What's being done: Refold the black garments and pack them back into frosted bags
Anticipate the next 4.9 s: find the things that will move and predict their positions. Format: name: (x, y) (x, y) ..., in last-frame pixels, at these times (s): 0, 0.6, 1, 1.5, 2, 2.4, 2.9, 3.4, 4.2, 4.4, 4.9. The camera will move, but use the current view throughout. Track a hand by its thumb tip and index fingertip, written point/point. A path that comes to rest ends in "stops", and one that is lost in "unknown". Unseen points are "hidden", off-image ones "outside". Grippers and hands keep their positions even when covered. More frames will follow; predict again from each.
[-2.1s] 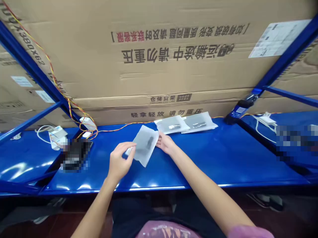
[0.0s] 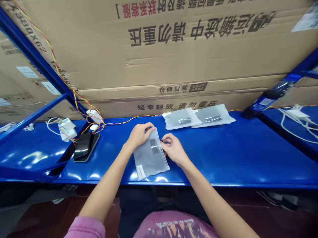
frosted plastic bag: (151, 156) (143, 130) (138, 128) stops
black garment: (152, 155) (177, 149) (171, 149) (185, 153) (179, 151) (181, 150) (183, 160) (182, 166) (179, 161) (180, 161) (182, 165)
left hand: (155, 128)/(155, 131) (153, 112)/(154, 113) (160, 159)/(163, 155) (172, 160)/(171, 149) (156, 158)/(154, 149) (156, 145)/(155, 146) (152, 170)/(157, 174) (171, 153)/(172, 156) (168, 133)/(166, 133) (169, 132)/(167, 131) (169, 165)/(171, 165)
right hand: (157, 141)/(162, 140) (188, 154)/(192, 145) (164, 155)/(163, 142) (202, 150)/(211, 139) (210, 145)/(212, 139) (209, 141)/(211, 140) (229, 179)/(224, 176) (216, 154)/(209, 152) (198, 132)/(202, 131) (203, 132)/(203, 129) (221, 170)/(215, 165)

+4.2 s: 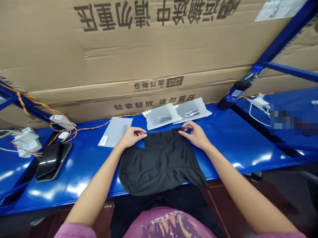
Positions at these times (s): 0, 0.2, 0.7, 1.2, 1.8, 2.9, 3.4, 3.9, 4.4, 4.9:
frosted plastic bag: (116, 132) (116, 132) (116, 132) (116, 132) (116, 132) (116, 132) (116, 132) (116, 131) (132, 141) (140, 142)
black garment: (162, 162) (162, 162) (163, 169) (166, 170) (161, 157) (161, 160) (153, 160) (153, 167) (187, 155) (143, 172)
left hand: (148, 135)/(147, 134) (148, 134)/(147, 133) (148, 172)/(151, 171) (132, 191)/(138, 189) (142, 160)/(146, 154) (138, 177)/(144, 173) (134, 175)/(140, 172) (122, 139)/(122, 140) (126, 157)/(136, 151) (130, 163)/(145, 147)
right hand: (178, 131)/(182, 128) (182, 130)/(182, 126) (199, 169)/(194, 163) (209, 176)/(202, 173) (190, 151)/(192, 150) (181, 153)/(188, 158) (145, 172)/(141, 167) (149, 190)/(147, 160) (191, 152)/(183, 145) (153, 163)/(136, 163)

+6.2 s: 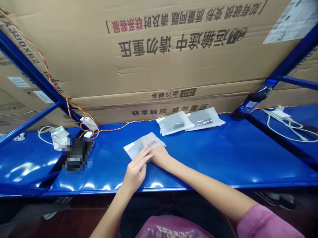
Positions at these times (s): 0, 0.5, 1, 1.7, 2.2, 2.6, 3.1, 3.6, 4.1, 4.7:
frosted plastic bag: (145, 147) (155, 161) (154, 164) (135, 147) (139, 129) stops
black garment: (148, 151) (156, 163) (155, 164) (136, 147) (140, 129) stops
frosted plastic bag: (175, 123) (175, 123) (175, 123) (175, 123) (174, 122) (169, 139) (167, 173) (176, 170) (178, 169) (168, 160)
black garment: (175, 123) (175, 123) (175, 123) (175, 123) (174, 122) (169, 138) (165, 172) (172, 170) (174, 170) (165, 162)
left hand: (143, 161)/(154, 154) (141, 180)/(146, 177) (139, 184)/(144, 184) (125, 169)/(121, 159) (132, 172)/(135, 166) (130, 167)/(133, 163) (164, 141)/(160, 151) (168, 143)/(165, 150) (166, 143)/(159, 151) (159, 133)/(157, 141)
right hand: (140, 154)/(139, 148) (153, 185)/(149, 182) (157, 185)/(153, 185) (140, 148)/(133, 146) (176, 124)/(174, 135) (176, 133)/(176, 140) (166, 145)/(170, 152) (168, 139)/(169, 148) (171, 138)/(175, 148) (167, 147)/(172, 157)

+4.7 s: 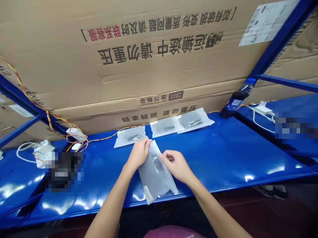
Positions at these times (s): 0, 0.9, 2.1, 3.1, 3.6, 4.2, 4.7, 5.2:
frosted plastic bag: (156, 173) (146, 182) (108, 178) stops
black garment: (157, 173) (148, 180) (162, 158) (165, 158) (169, 159) (173, 172) stops
left hand: (150, 140)/(149, 148) (151, 147)/(151, 154) (151, 164)/(153, 158) (134, 166)/(138, 157) (138, 167)/(141, 169) (160, 169)/(160, 166) (152, 141)/(151, 148) (155, 144)/(153, 145)
right hand: (158, 155)/(165, 165) (146, 172)/(147, 165) (160, 156)/(157, 152) (205, 146)/(202, 146) (206, 152)/(210, 152) (199, 161)/(194, 156) (189, 138)/(188, 136) (185, 140)/(187, 139)

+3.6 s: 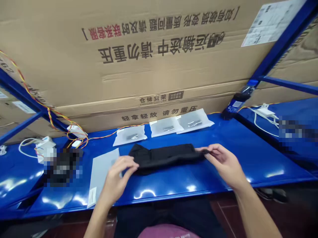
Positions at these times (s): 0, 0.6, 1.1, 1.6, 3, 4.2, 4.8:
black garment: (165, 159) (169, 172) (168, 171) (168, 172) (169, 173) (158, 165) (175, 166)
left hand: (135, 166)/(138, 168) (157, 169)/(157, 166) (151, 141)/(149, 148) (153, 143)/(151, 144) (140, 189)/(143, 188) (159, 182)/(165, 181) (150, 189)/(157, 185)
right hand: (203, 153)/(207, 153) (196, 162)/(191, 157) (187, 139)/(186, 137) (183, 140)/(185, 139) (210, 183)/(202, 179) (169, 159)/(172, 150) (189, 155)/(196, 160)

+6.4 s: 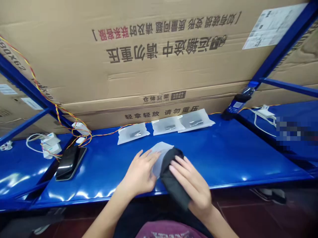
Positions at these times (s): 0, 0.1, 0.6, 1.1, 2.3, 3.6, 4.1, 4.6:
frosted plastic bag: (158, 157) (160, 152) (149, 157) (143, 160) (163, 162) (156, 166) (130, 129) (129, 129)
black garment: (173, 177) (163, 173) (154, 168) hidden (164, 164) (157, 166) (130, 130) (130, 129)
left hand: (151, 174)/(164, 156) (153, 176)/(168, 155) (148, 175)/(165, 153) (146, 178)/(165, 159) (148, 178)/(152, 179) (133, 182)/(140, 182) (129, 176)/(131, 172) (129, 175)/(131, 172)
right hand: (179, 180)/(172, 167) (168, 179)/(156, 170) (155, 165)/(149, 163) unknown

